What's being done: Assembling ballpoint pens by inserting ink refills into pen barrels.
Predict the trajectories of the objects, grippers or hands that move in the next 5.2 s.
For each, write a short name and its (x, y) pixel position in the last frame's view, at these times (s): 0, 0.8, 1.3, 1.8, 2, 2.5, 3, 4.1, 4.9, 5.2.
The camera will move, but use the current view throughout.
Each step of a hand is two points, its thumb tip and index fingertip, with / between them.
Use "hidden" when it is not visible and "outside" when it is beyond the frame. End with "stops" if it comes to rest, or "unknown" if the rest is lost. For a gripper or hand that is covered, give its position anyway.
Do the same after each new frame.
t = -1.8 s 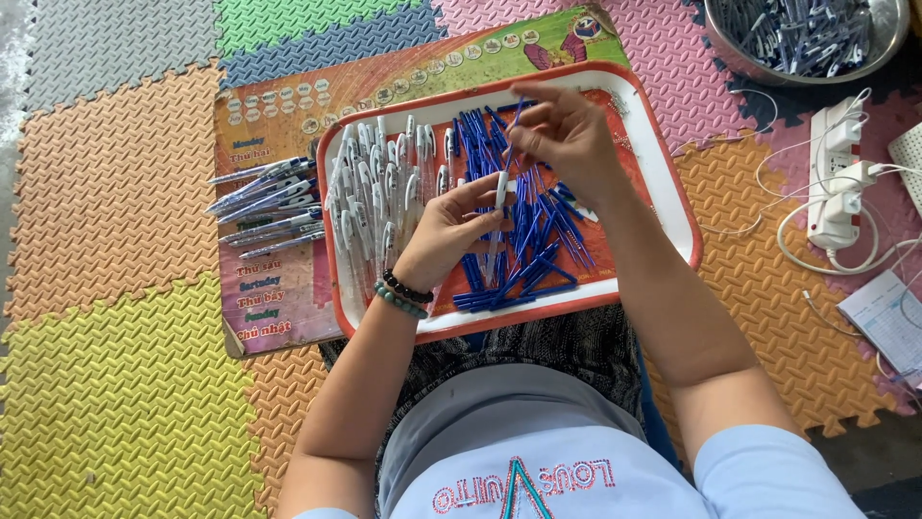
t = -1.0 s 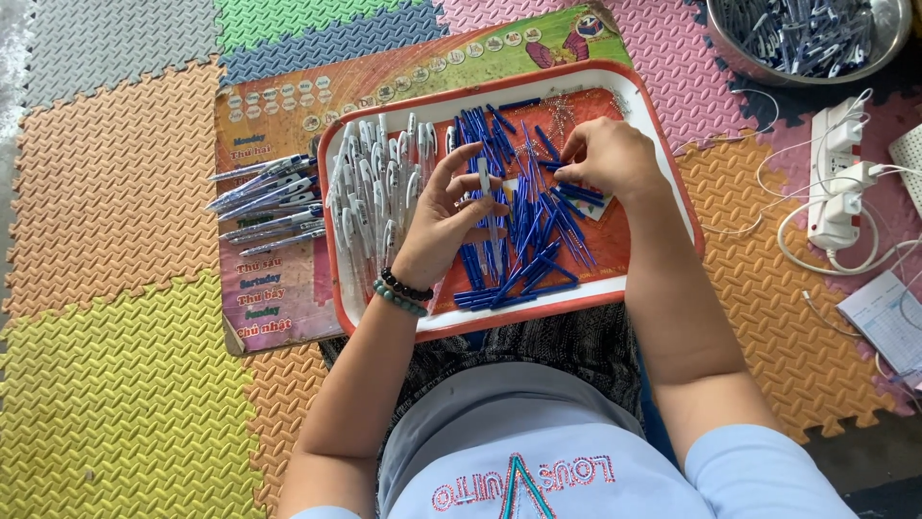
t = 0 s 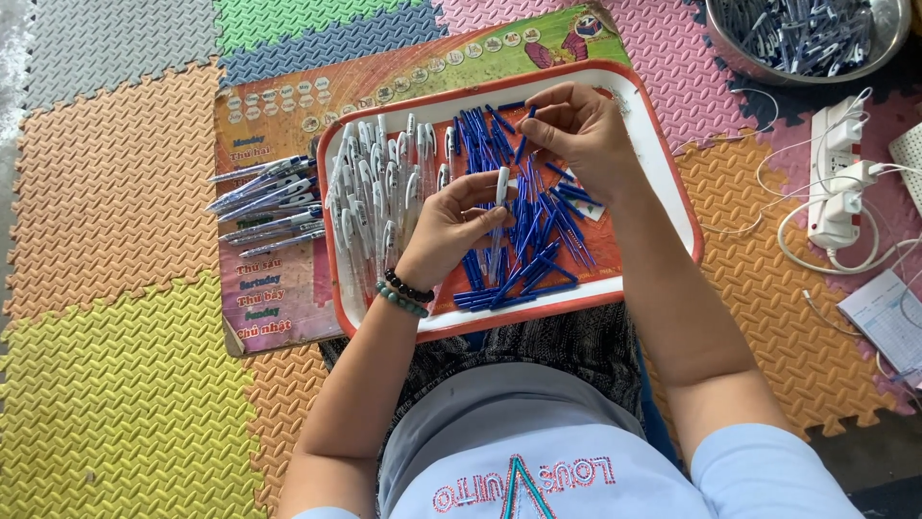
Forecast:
short blue pen plunger: (524, 137) (513, 149) (515, 149) (515, 148) (515, 148) (515, 144) (510, 150) hidden hidden hidden
right hand: (523, 125)/(527, 107) (514, 133)/(516, 134) (514, 131)/(525, 133) (520, 132)/(512, 120) (520, 133)/(514, 122) (517, 129)/(510, 117) (512, 144)/(509, 141) (507, 151)/(508, 153) stops

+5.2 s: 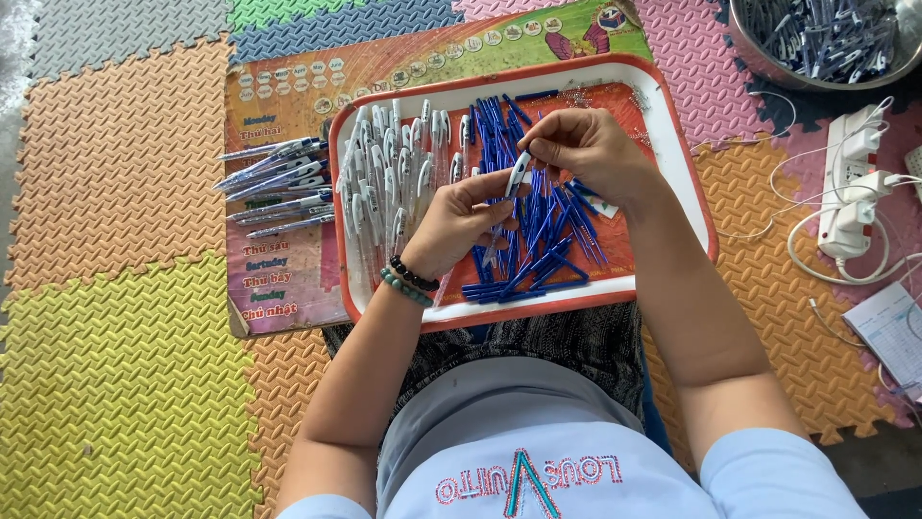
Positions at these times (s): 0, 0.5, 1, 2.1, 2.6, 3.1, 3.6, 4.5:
clear pen barrel with white clip: hidden hidden (456, 253) (458, 249) (473, 196) (501, 186) stops
left hand: (514, 207)/(515, 171) (517, 209)/(518, 174) (338, 146)/(355, 123) (467, 251)/(446, 238) (470, 207)/(479, 196) (504, 196)/(505, 170) (498, 197)/(504, 169) (500, 192)/(504, 154)
right hand: (529, 148)/(527, 147) (530, 155)/(534, 158) (570, 98)/(570, 91) (576, 128)/(576, 120) (536, 119)/(541, 107) (525, 125)/(531, 115) (516, 143)/(523, 131) (517, 137)/(521, 133)

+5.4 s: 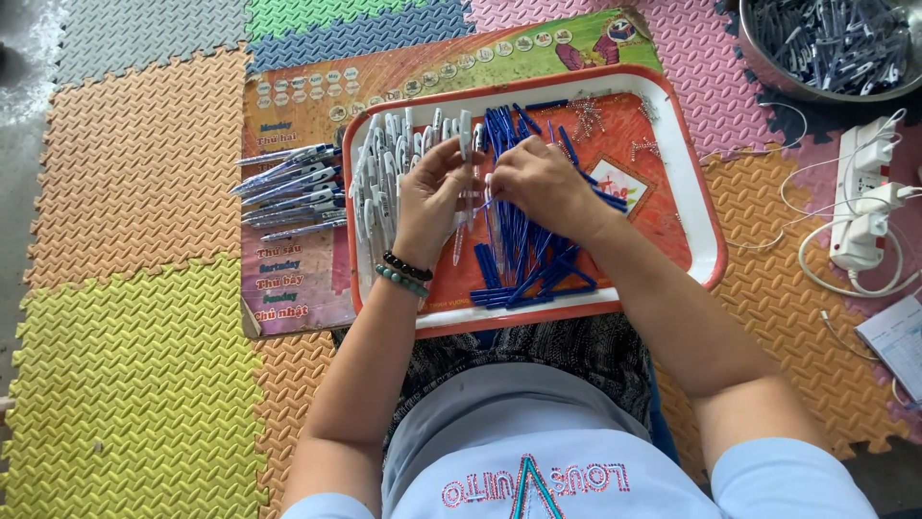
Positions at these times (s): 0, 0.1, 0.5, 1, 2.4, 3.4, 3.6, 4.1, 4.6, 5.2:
clear pen barrel with white clip: (467, 161) (474, 164) (501, 188) (503, 193) stops
thin blue ink refill: hidden hidden (563, 116) (559, 123) (538, 152) hidden hidden hidden hidden hidden
short blue pen plunger: hidden hidden hidden hidden hidden (564, 125) (553, 128) (544, 136) (539, 138) (537, 148)
left hand: (469, 163)/(467, 138) (474, 169)/(476, 143) (499, 198)/(509, 168) (503, 202)/(517, 175) (504, 207)/(515, 177) (502, 204)/(511, 169) (506, 205)/(516, 170) (509, 208)/(518, 173) (509, 208)/(518, 169) (507, 201)/(516, 165)
right hand: (491, 191)/(495, 186) (501, 180)/(501, 176) (607, 81)/(611, 69) (588, 92)/(589, 78) (536, 137)/(534, 141) (556, 136)/(565, 111) (551, 123)/(558, 102) (539, 137)/(550, 114) (541, 138)/(540, 120) (537, 137)/(539, 140)

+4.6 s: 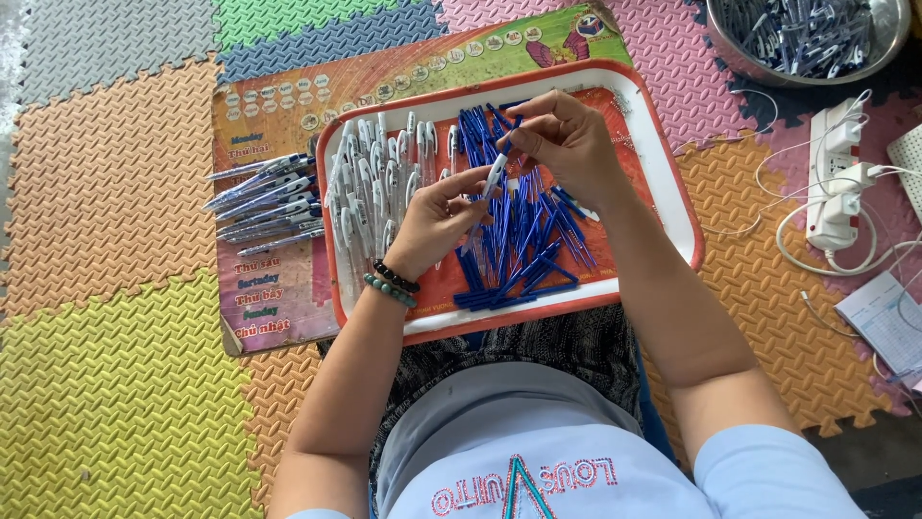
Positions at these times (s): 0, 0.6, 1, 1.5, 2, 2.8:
clear pen barrel with white clip: (486, 195) (485, 191) (483, 185) (483, 185) (467, 178) hidden
left hand: (487, 207)/(493, 169) (485, 201)/(492, 165) (480, 199)/(487, 164) (482, 200)/(487, 167) (469, 191)/(470, 153) (276, 184)/(281, 161)
right hand: (513, 136)/(511, 118) (510, 136)/(511, 138) (515, 135)/(507, 130) (509, 140)/(509, 143) (517, 130)/(518, 128) (561, 119)/(561, 117)

